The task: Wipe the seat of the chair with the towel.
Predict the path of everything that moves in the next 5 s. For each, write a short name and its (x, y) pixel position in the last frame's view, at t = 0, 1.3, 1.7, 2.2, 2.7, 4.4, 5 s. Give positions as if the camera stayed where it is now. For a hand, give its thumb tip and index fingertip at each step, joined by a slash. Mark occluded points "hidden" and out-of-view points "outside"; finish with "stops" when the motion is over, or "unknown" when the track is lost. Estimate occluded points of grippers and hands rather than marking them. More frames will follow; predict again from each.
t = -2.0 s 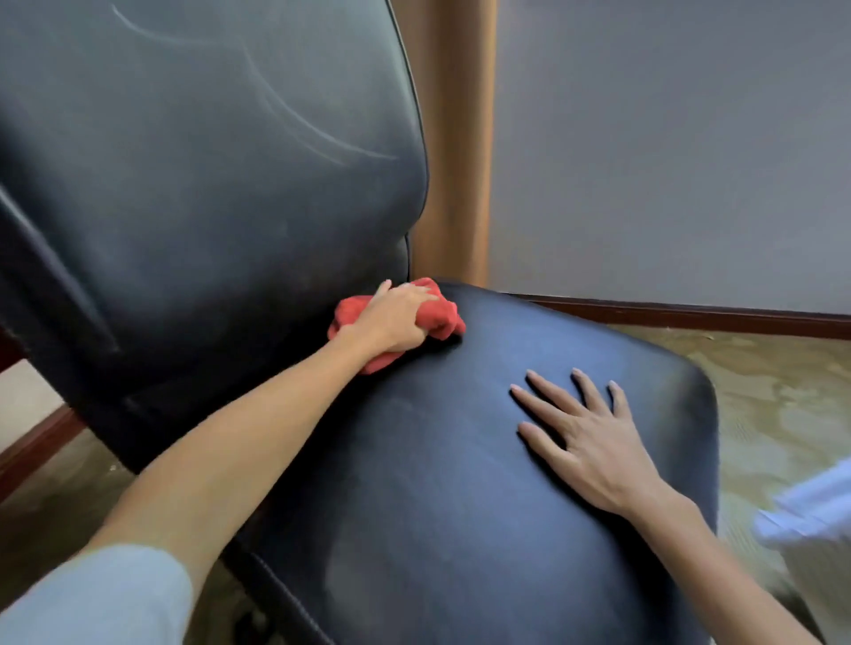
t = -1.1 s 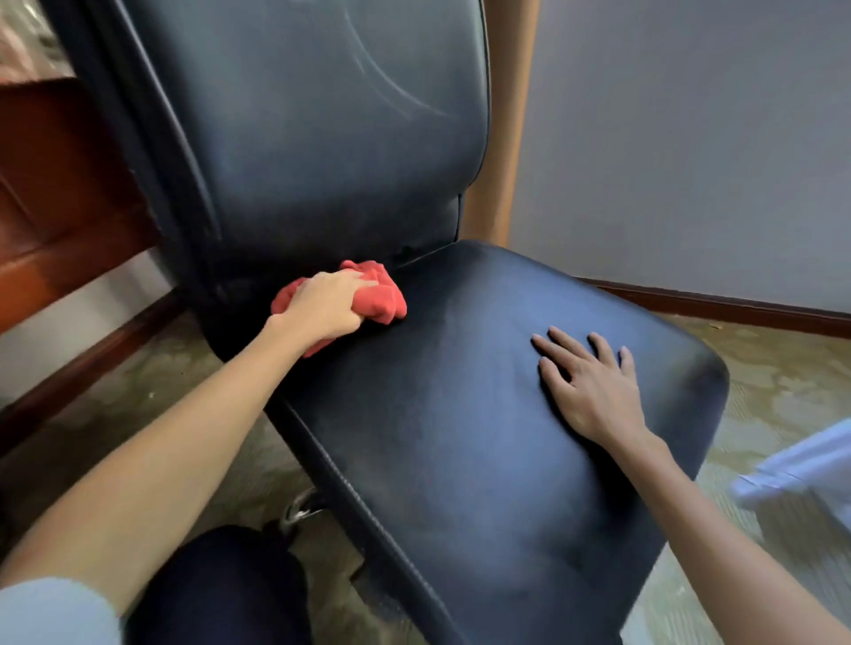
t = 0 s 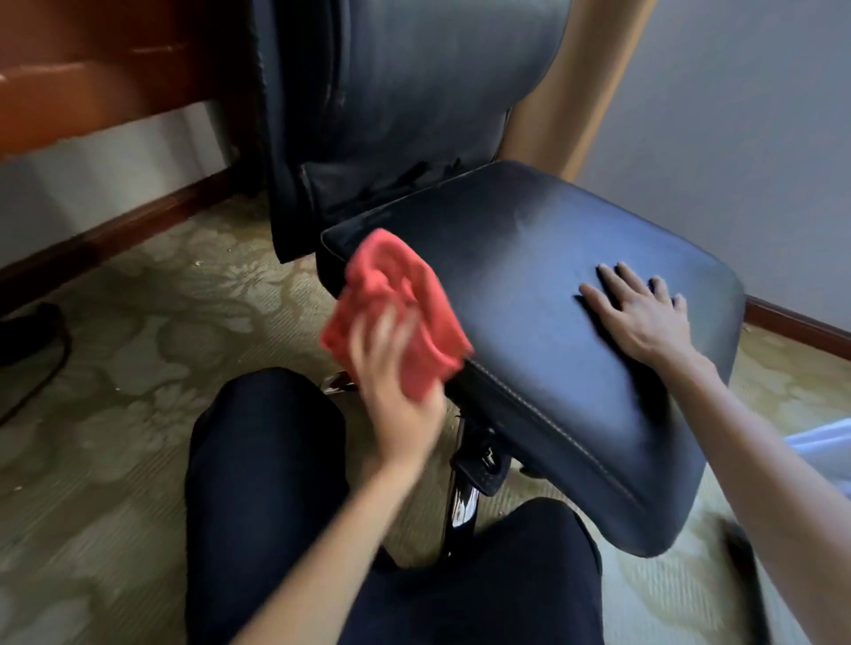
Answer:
red towel: (395, 314) (616, 492) (374, 229) (553, 487) (403, 241) (452, 253) outside
black leather office chair: (452, 219) (452, 219) (452, 219) (452, 219) (462, 190) (487, 133) (499, 95)
left hand: (425, 354)/(414, 307) (647, 515)/(640, 536) (402, 215)/(414, 196) (578, 473)/(582, 472) (407, 246)/(432, 227) (476, 199)/(491, 226) unknown
right hand: (584, 292)/(601, 271) (579, 291)/(602, 271) (570, 291)/(597, 271) (566, 295)/(594, 273) (563, 293)/(582, 274) (606, 246)/(605, 235) unknown

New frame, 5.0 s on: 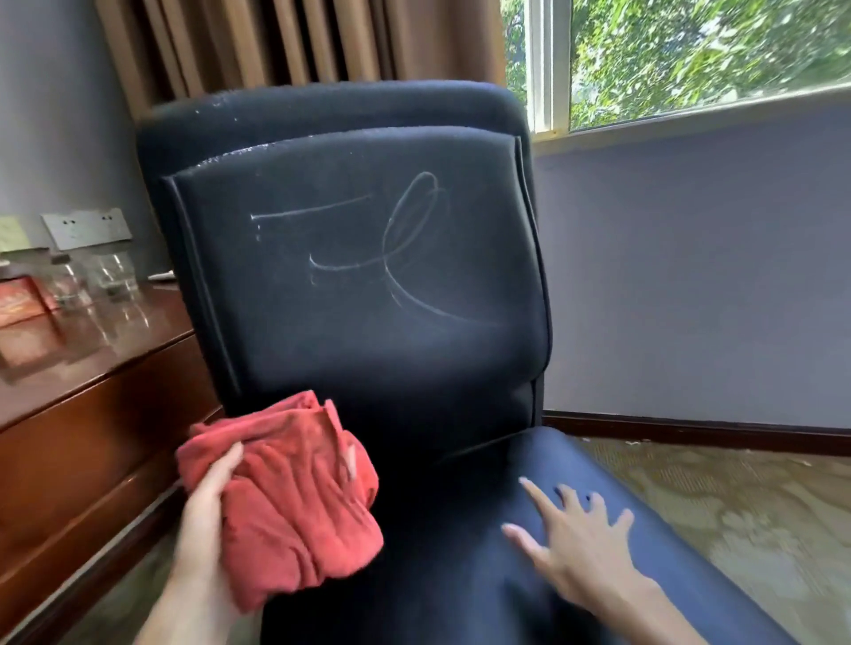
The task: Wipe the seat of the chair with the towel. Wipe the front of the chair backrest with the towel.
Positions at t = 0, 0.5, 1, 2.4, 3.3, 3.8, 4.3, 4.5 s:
red towel: (304, 372) (276, 168) (248, 133) (383, 172) (495, 142) (477, 227) (485, 145) (283, 143)
black leather office chair: (399, 392) (386, 309) (380, 312) (355, 324) (349, 316) (329, 316) (369, 323) (390, 328)

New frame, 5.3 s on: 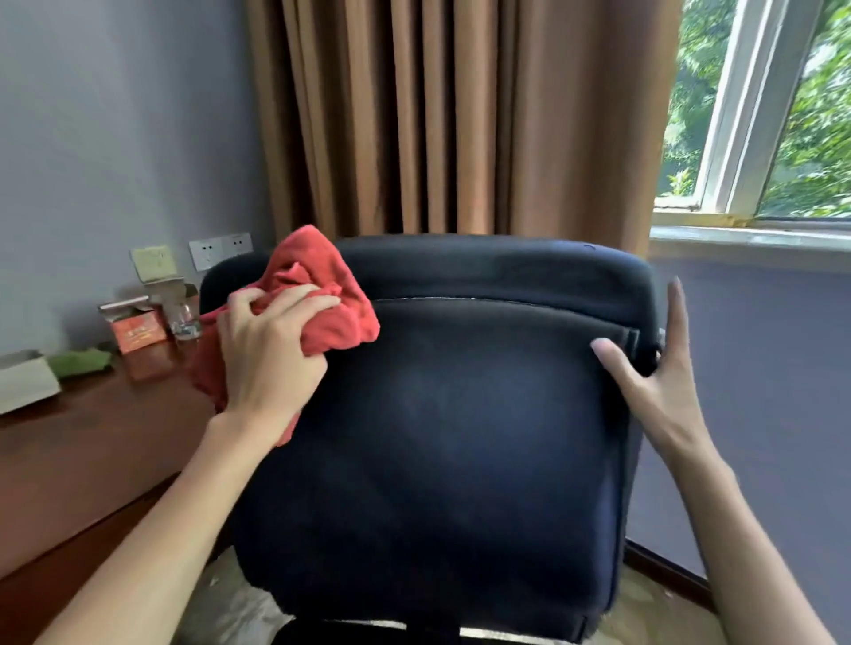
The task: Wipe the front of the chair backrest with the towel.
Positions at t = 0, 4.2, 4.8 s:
red towel: (290, 319) hidden (375, 412)
black leather office chair: (432, 446) hidden (469, 457)

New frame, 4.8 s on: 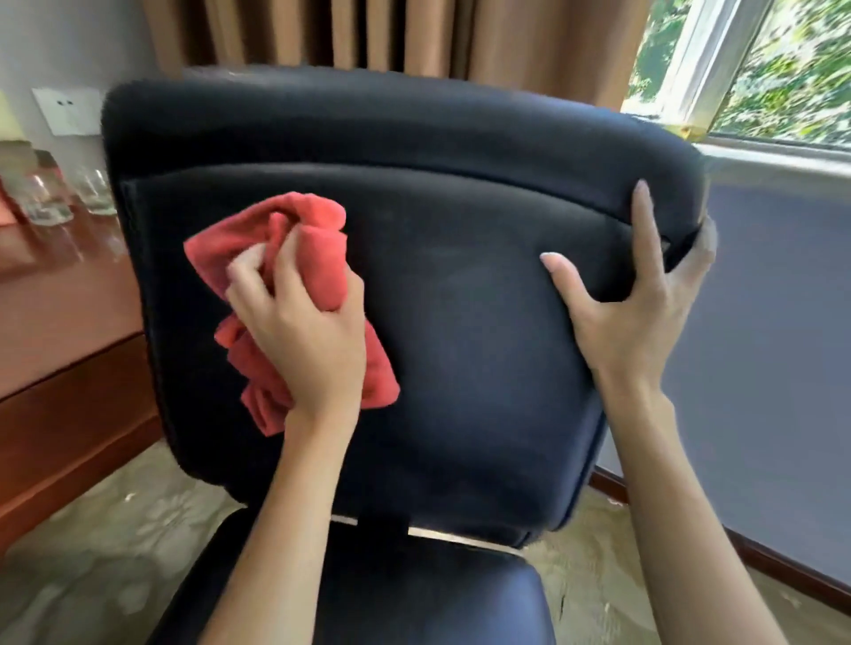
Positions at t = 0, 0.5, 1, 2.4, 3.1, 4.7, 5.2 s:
red towel: (293, 306) (397, 365) (582, 224) (409, 275) (283, 275) (395, 259) (39, 292)
black leather office chair: (406, 359) (382, 325) (395, 328) (433, 333) (436, 329) (451, 325) (440, 323)
left hand: (332, 274)/(301, 236) (375, 385)/(382, 323) (580, 261)/(614, 204) (450, 182)/(464, 173) (260, 184)/(294, 163) (517, 201)/(512, 197) (29, 161)/(63, 167)
right hand: (554, 255)/(637, 193) (554, 294)/(617, 230) (566, 300)/(623, 251) (563, 304)/(630, 239) (564, 296)/(634, 241) (583, 309)/(626, 243) (556, 306)/(626, 249)

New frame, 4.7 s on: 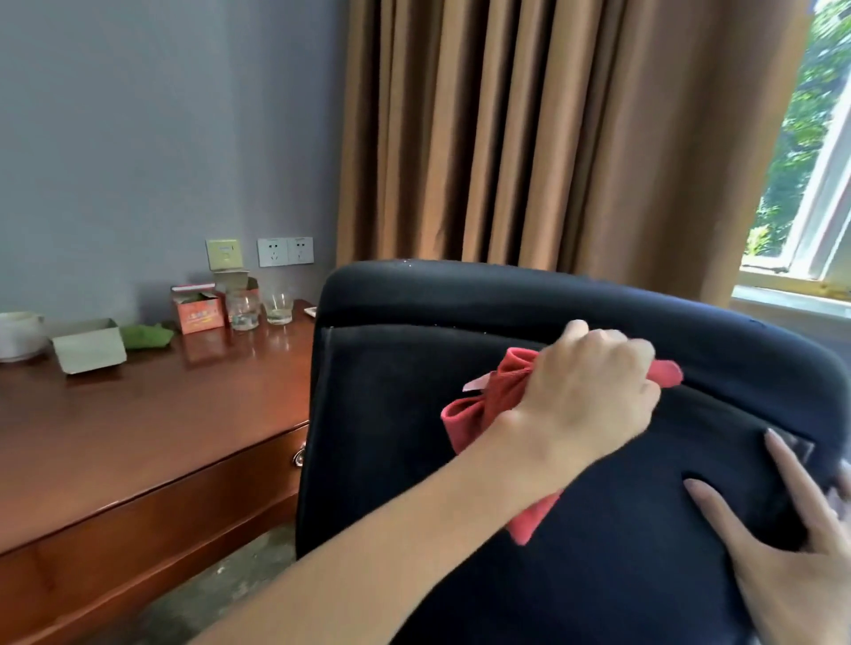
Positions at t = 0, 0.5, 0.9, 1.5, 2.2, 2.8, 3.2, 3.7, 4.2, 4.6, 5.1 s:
red towel: (512, 412) (258, 405) (586, 489) (379, 364) (369, 435) (432, 435) (674, 531) (472, 441) (444, 447) (333, 434) (552, 440)
black leather office chair: (558, 479) (548, 476) (546, 468) (540, 475) (539, 483) (552, 465) (534, 458) (548, 463) (556, 477) (552, 485) (522, 466)
left hand: (628, 380)/(623, 373) (281, 323)/(291, 319) (580, 363)/(584, 359) (378, 322)/(408, 308) (379, 333)/(409, 322) (459, 326)/(477, 315) (720, 412)/(726, 409) (466, 344)/(471, 329) (413, 338)/(431, 325) (321, 343)/(339, 311) (606, 422)/(543, 363)
right hand: (702, 493)/(750, 429) (671, 483)/(750, 437) (707, 488)/(757, 432) (703, 493)/(752, 433) (678, 483)/(744, 427) (678, 493)/(757, 422) (689, 506)/(769, 437) (689, 497)/(776, 429) (692, 494)/(777, 425) (705, 501)/(786, 427) (756, 497)/(822, 456)

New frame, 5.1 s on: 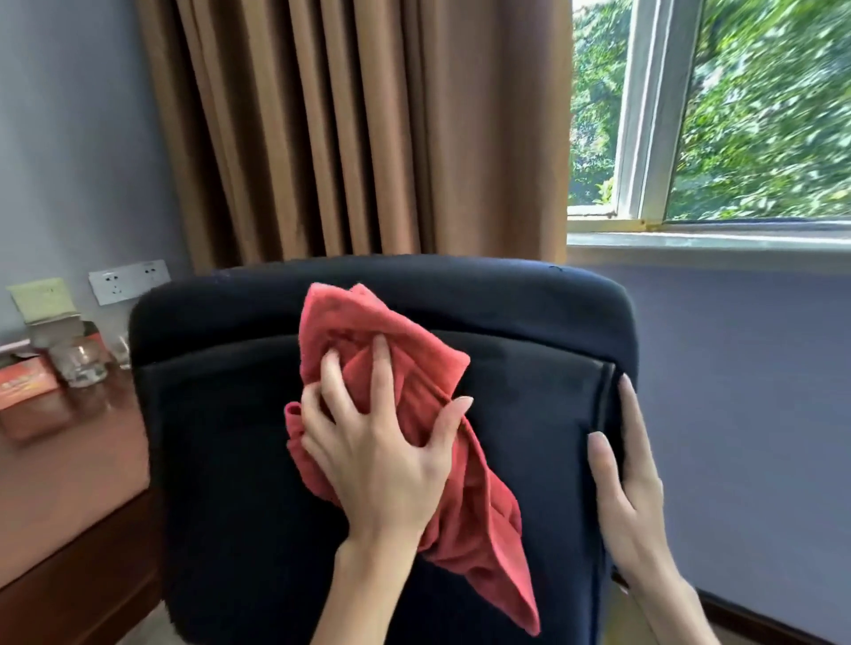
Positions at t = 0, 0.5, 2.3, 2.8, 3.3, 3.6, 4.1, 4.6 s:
red towel: (406, 426) (589, 437) hidden hidden (494, 482) (453, 635) (498, 465) (423, 389)
black leather office chair: (386, 459) (355, 450) (446, 480) (451, 509) (457, 547) (398, 534) (379, 470) (363, 453)
left hand: (450, 394)/(387, 349) (622, 391)/(625, 358) unknown
right hand: (585, 426)/(624, 375) (610, 420)/(600, 400) (604, 603)/(583, 575) unknown

